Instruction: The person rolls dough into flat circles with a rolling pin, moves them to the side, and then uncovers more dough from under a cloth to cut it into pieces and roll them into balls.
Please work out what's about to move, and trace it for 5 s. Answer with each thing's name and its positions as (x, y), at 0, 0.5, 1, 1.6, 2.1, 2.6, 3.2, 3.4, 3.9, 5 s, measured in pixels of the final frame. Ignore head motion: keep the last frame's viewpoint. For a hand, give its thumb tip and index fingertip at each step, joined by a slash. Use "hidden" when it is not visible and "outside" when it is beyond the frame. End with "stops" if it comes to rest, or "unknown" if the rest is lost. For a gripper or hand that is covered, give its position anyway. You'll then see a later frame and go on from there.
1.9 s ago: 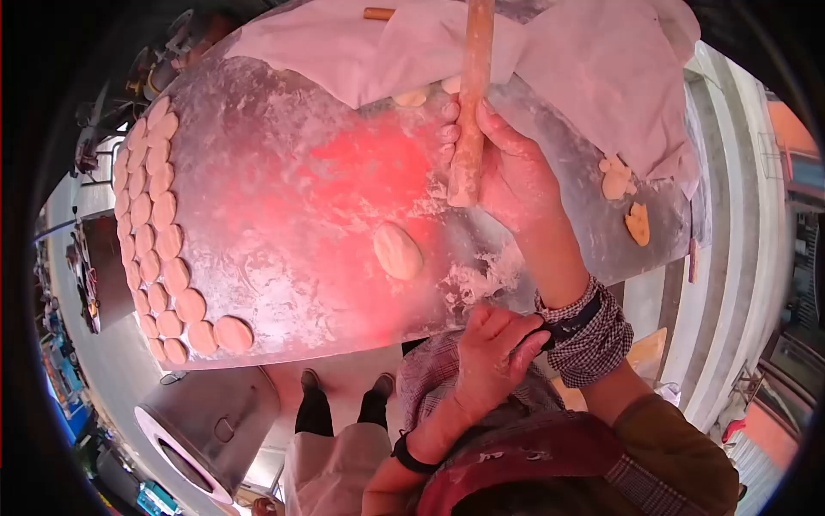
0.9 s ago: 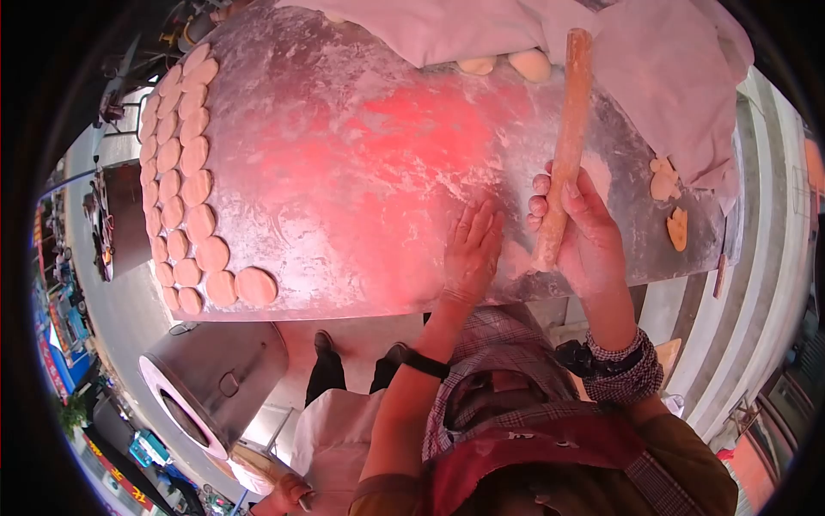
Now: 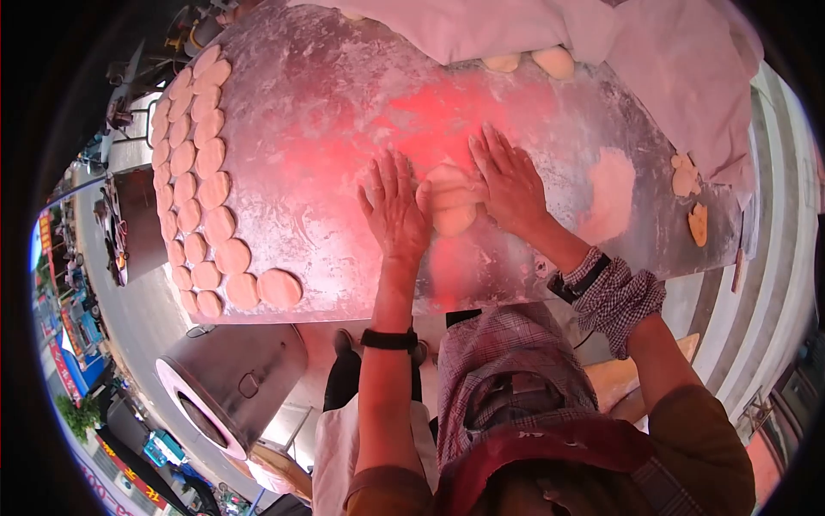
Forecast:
wooden rolling pin: (454, 195) (488, 248) (411, 187) (444, 295) (460, 276) (522, 180) (645, 181) (640, 178) stops
piece of dough: (450, 200) (446, 229) (412, 219) (419, 260) (382, 238) (315, 211) stops
piece of dough: (501, 61) (501, 61) (501, 61) (501, 61) (501, 61) (501, 61) (509, 54) (503, 61) (560, 172) (488, 212)
left hand: (428, 178)/(394, 150) (428, 209)/(415, 203) (388, 168)/(357, 142) (416, 303)/(385, 270) (360, 234)/(332, 203) (393, 177)/(365, 149) (520, 58)/(501, 33) (513, 76)/(497, 46) (592, 188)/(592, 160) (521, 207)/(495, 171)
right hand: (472, 186)/(477, 139) (523, 260)/(516, 235) (430, 172)/(430, 129) (460, 323)/(451, 290) (510, 285)/(505, 266) (551, 212)/(554, 189) (651, 211)/(664, 199) (650, 210)/(664, 196) stops

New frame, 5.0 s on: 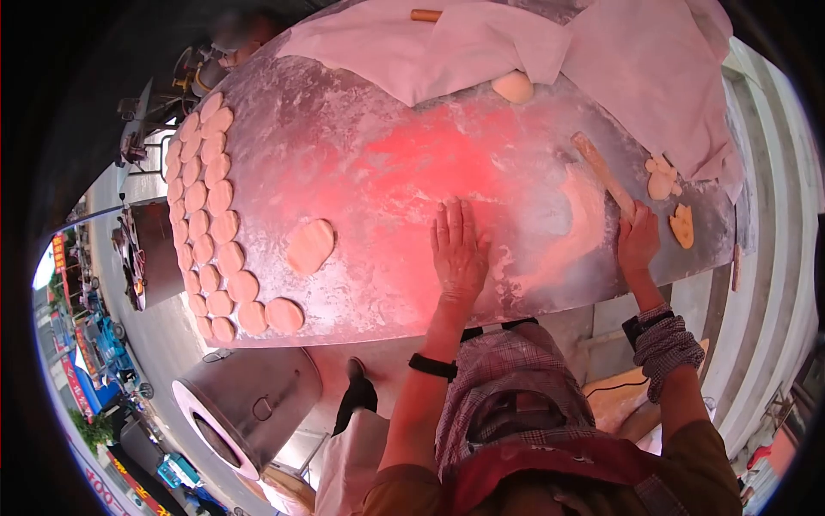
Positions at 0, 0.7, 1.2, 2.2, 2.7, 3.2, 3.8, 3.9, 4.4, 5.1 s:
wooden rolling pin: (611, 184) (469, 279) (464, 250) (426, 319) (563, 273) (611, 318) (605, 303) (610, 300) (595, 305) (508, 241)
piece of dough: (459, 239) (456, 257) (400, 243) (412, 285) (381, 239) (375, 232) stops
piece of dough: (513, 86) (513, 86) (513, 86) (513, 86) (513, 86) (521, 119) (537, 212) (521, 214) (482, 239) (474, 244)
left hand: (486, 231)/(460, 201) (442, 310)/(422, 277) (400, 267)/(385, 260) (404, 335)/(379, 306) (417, 186)/(394, 154) (535, 142)/(537, 125) (543, 214)/(549, 189) (534, 222)/(546, 197) (491, 245)/(500, 224) (440, 240)/(416, 214)
right hand: (622, 217)/(634, 199) (496, 306)/(489, 273) (501, 269)/(493, 245) (443, 334)/(428, 310) (594, 294)/(591, 273) (610, 346)/(616, 328) (602, 334)/(607, 321) (604, 334)/(609, 321) (594, 340)/(599, 326) (537, 274)/(538, 245)

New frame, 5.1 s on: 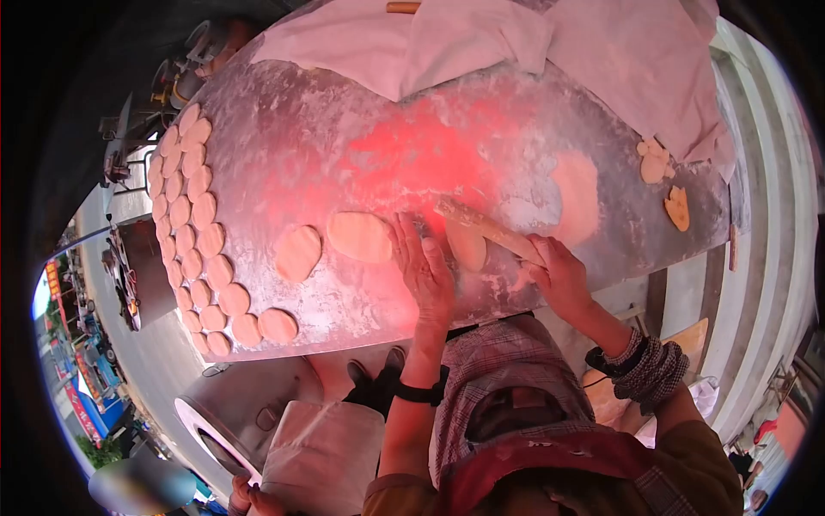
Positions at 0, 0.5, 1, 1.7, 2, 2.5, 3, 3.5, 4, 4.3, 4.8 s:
wooden rolling pin: (500, 235) (486, 277) (490, 253) (464, 283) (470, 305) (479, 272) (459, 263) (448, 273) (474, 251) (459, 250) (475, 243)
piece of dough: (298, 253) (298, 253) (298, 253) (298, 253) (298, 253) (278, 271) (274, 285) (263, 298) stops
piece of dough: (362, 236) (362, 236) (362, 236) (362, 236) (362, 236) (362, 236) (362, 236) (362, 236) (319, 236) (248, 256) (256, 267)
piece of dough: (465, 241) (465, 257) (446, 263) (445, 272) (447, 285) stops
left hand: (430, 239)/(404, 213) (464, 302)/(438, 267) (432, 281)/(422, 283) (430, 272)/(402, 243) (404, 289)/(373, 266) (284, 272)/(268, 251) (287, 313)/(261, 300) (288, 275)/(265, 256) (297, 237)/(288, 237) (268, 238)/(242, 225) (442, 273)/(423, 242)
right hand: (533, 267)/(532, 238) (501, 288)/(496, 254) (533, 271)/(526, 244) (471, 285)/(463, 247) (489, 315)/(473, 292) (508, 295)/(502, 269) (480, 291)/(475, 264) (471, 303)/(468, 277) (488, 292)/(492, 265) (472, 290)/(477, 264) (480, 286)/(490, 259)

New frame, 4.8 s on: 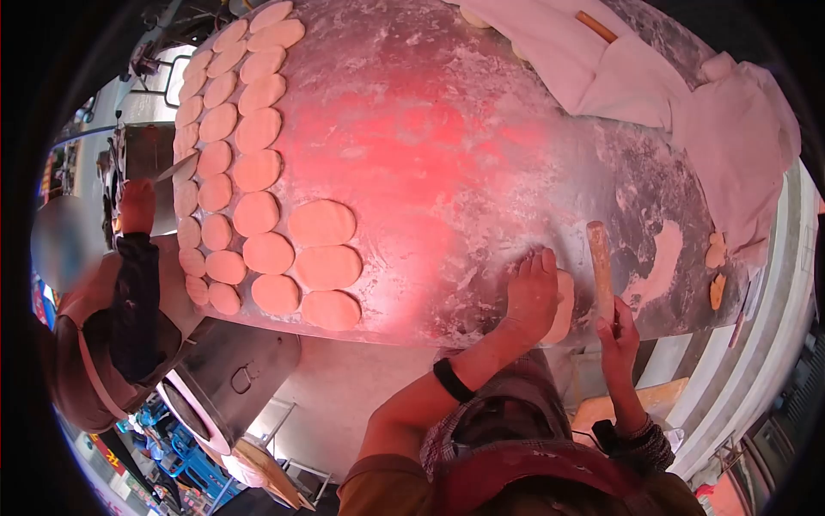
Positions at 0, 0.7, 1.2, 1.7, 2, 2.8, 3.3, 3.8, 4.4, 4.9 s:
wooden rolling pin: (603, 281) (563, 258) (595, 247) (602, 278) (611, 294) (662, 332) (680, 340) (673, 336) (626, 269) (576, 273)
piece of dough: (554, 306) (322, 174) (315, 172) stops
piece of dough: (473, 17) (473, 17) (473, 17) (480, 22) (527, 106) (657, 292) (644, 257) (655, 266) (578, 253) (576, 262)
left hand: (560, 298)/(550, 263) (298, 178)/(284, 164) (467, 40)/(441, 15) (506, 33)/(476, 13) (538, 113)/(528, 86) (654, 297)/(670, 280) (637, 250)/(635, 224) (649, 265)/(655, 244) (594, 253)/(578, 211) (556, 258)/(550, 213)
right hand: (600, 322)/(609, 299) (565, 302)/(573, 276) (604, 287)/(612, 266) (607, 314)/(612, 297) (612, 330)/(619, 311) (660, 363)/(663, 348) (675, 369)/(678, 353) (670, 364)/(672, 350) (630, 308)/(640, 283) (581, 282)/(607, 250)

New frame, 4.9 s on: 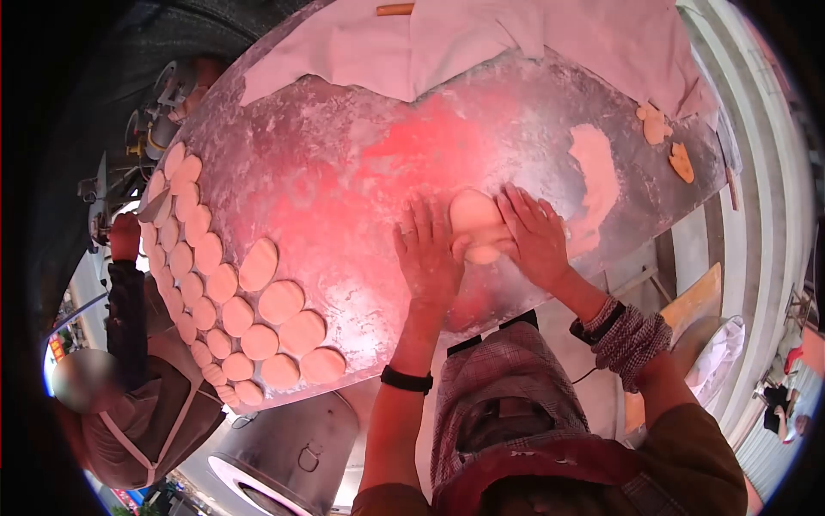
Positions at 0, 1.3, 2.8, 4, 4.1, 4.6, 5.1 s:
wooden rolling pin: (487, 235) (613, 254) (474, 273) (446, 280) (441, 273) (439, 206) (439, 178)
piece of dough: (477, 226) (527, 154) (410, 250) (375, 255) (321, 226) (245, 216) (245, 217)
left hand: (462, 232)/(429, 197) (517, 151)/(507, 147) (389, 246)/(383, 247) (359, 235)/(353, 228) (296, 213)/(293, 203) (250, 212)/(235, 213) (297, 31)/(301, 38)
right hand: (501, 240)/(504, 196) (623, 287)/(630, 269) (511, 291)/(505, 268) (483, 295)/(477, 278) (476, 293)/(471, 272) (481, 214)/(471, 188) (473, 189)/(467, 160)

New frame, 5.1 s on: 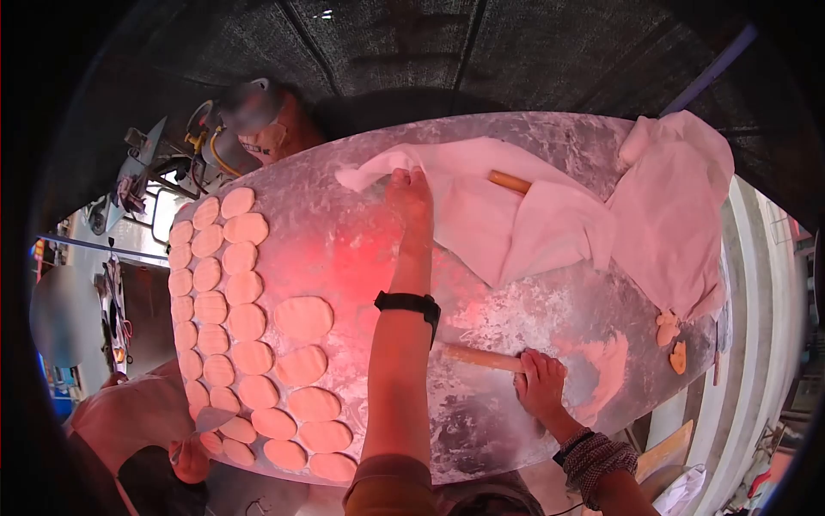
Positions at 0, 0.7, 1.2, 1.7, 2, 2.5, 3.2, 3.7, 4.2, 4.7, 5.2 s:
wooden rolling pin: (496, 360) (498, 361) (501, 373) (607, 445) (614, 443) (603, 440) (518, 358) (548, 392) (506, 412) (492, 401) (510, 426)
piece of dough: hidden (401, 248) (391, 328) (590, 359) (578, 384) (484, 373) (510, 374) (509, 385) (497, 410) (487, 401) (487, 408)
white cloth: (490, 206) (538, 217) stops
left hand: (421, 166)/(422, 177) (403, 245)/(395, 234) (409, 331)/(402, 316) (607, 357)/(617, 342) (580, 391)/(584, 374) (509, 368)/(500, 349) (478, 328)/(463, 303) (507, 374)/(502, 357) (477, 406)/(449, 382) (474, 401)/(445, 376) (490, 453)/(461, 429)
right hand: (519, 376)/(524, 355) (520, 373)/(525, 352) (527, 389)/(527, 369) (617, 462)/(625, 452) (624, 461)/(631, 450) (616, 457)/(622, 445) (535, 347)/(541, 316) (569, 401)/(566, 383) (530, 416)/(527, 396) (509, 401)/(512, 369) (523, 455)/(523, 428)

